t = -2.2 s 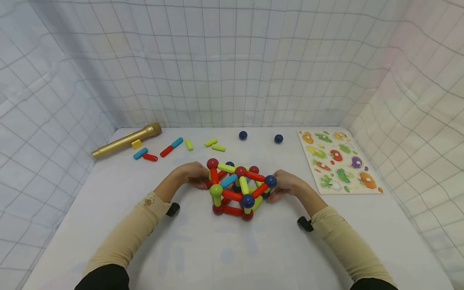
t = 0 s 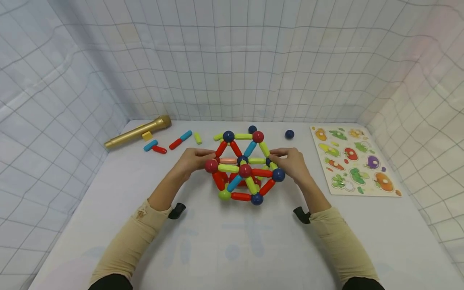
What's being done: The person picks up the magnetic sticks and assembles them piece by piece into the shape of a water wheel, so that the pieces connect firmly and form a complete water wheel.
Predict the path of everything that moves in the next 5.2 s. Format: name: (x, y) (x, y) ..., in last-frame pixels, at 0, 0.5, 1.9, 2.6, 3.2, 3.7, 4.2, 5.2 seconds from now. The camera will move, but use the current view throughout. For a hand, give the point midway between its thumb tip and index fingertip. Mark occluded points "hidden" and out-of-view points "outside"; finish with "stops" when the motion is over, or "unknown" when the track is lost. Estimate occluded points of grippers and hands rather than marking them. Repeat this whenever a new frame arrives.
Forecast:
magnetic stick-and-ball wheel: (244, 168) (243, 177) stops
red magnetic stick: (160, 150) (160, 150) (160, 150) (162, 151) (231, 170) (252, 182) stops
light blue magnetic stick: (151, 146) (151, 146) (151, 146) (151, 146) (151, 146) (151, 146) (159, 147) (176, 148)
left hand: (207, 154) (206, 164) (202, 159) (156, 152) (223, 171) (246, 183) (161, 145) (173, 150)

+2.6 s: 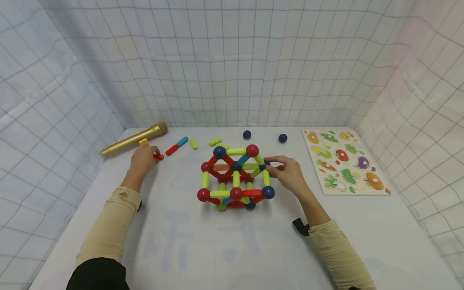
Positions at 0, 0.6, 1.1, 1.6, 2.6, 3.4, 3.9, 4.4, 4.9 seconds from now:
red magnetic stick: (158, 156) (227, 172) (247, 183) stops
light blue magnetic stick: (147, 151) (147, 151) (147, 151) (156, 151) (172, 152) (230, 186) stops
left hand: (152, 157) (218, 172) (242, 184) (157, 150) (169, 154) (211, 172) (201, 162) stops
right hand: (257, 164) (258, 164) (258, 164) (259, 164) (258, 164) (258, 165) (258, 164) (272, 136) (271, 144)

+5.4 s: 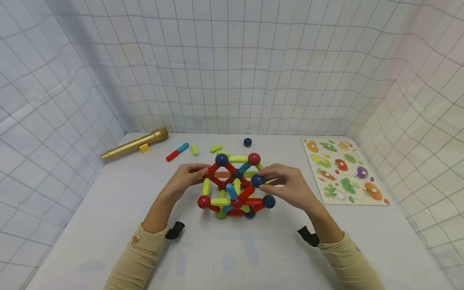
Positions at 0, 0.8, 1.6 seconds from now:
dark blue magnetic ball: (247, 142) (247, 142) (264, 141)
right hand: (252, 181) (246, 134) (254, 142)

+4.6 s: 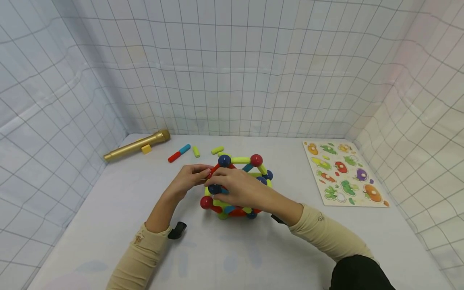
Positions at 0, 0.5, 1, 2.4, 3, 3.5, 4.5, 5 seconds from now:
dark blue magnetic ball: (215, 188) (217, 187) (215, 191) (224, 186) stops
red magnetic stick: (174, 157) (174, 157) (174, 157) hidden hidden (189, 169) (212, 193) (212, 196)
right hand: (203, 193) (205, 192) (202, 195) (250, 188) (250, 188) (250, 187) (250, 188) (252, 191)

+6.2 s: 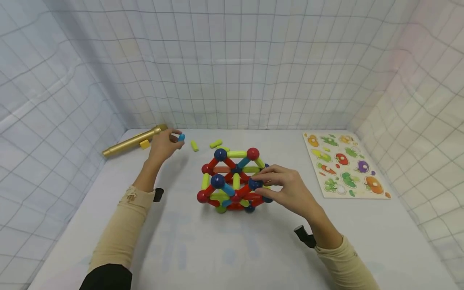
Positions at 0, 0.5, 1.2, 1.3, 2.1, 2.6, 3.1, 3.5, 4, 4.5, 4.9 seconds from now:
light blue magnetic stick: (181, 138) (235, 170) (238, 181) (238, 182) stops
lime green magnetic stick: (194, 146) (194, 146) (194, 146) (194, 146) (195, 147) (195, 148) (194, 139) (248, 145) (269, 187) (265, 191) (264, 191)
left hand: (176, 138) (228, 169) (235, 184) (235, 185) (219, 159) (187, 147) (189, 140) (243, 147) (264, 189) (258, 194) (257, 194)
right hand: (247, 186) (247, 187) (247, 186) (246, 187) (257, 198) stops

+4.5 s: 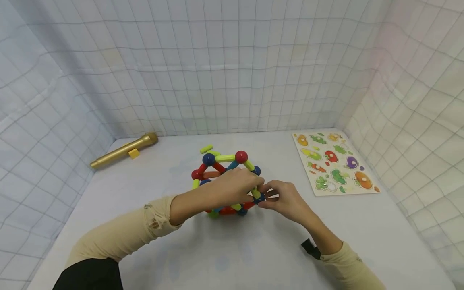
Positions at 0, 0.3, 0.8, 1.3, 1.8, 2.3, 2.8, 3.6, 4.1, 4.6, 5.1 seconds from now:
lime green magnetic stick: (207, 148) (207, 148) (207, 148) (207, 148) (207, 149) (186, 157) (196, 165) (209, 172) stops
lime green magnetic stick: (215, 153) (215, 153) (215, 153) (215, 153) (215, 153) (215, 153) (215, 153) (215, 153) (215, 153) (213, 153) (205, 128)
left hand: (249, 196) (247, 196) (246, 197) (193, 137) (199, 150) (183, 157) (187, 164) (201, 172) (199, 151) (208, 157) (200, 131)

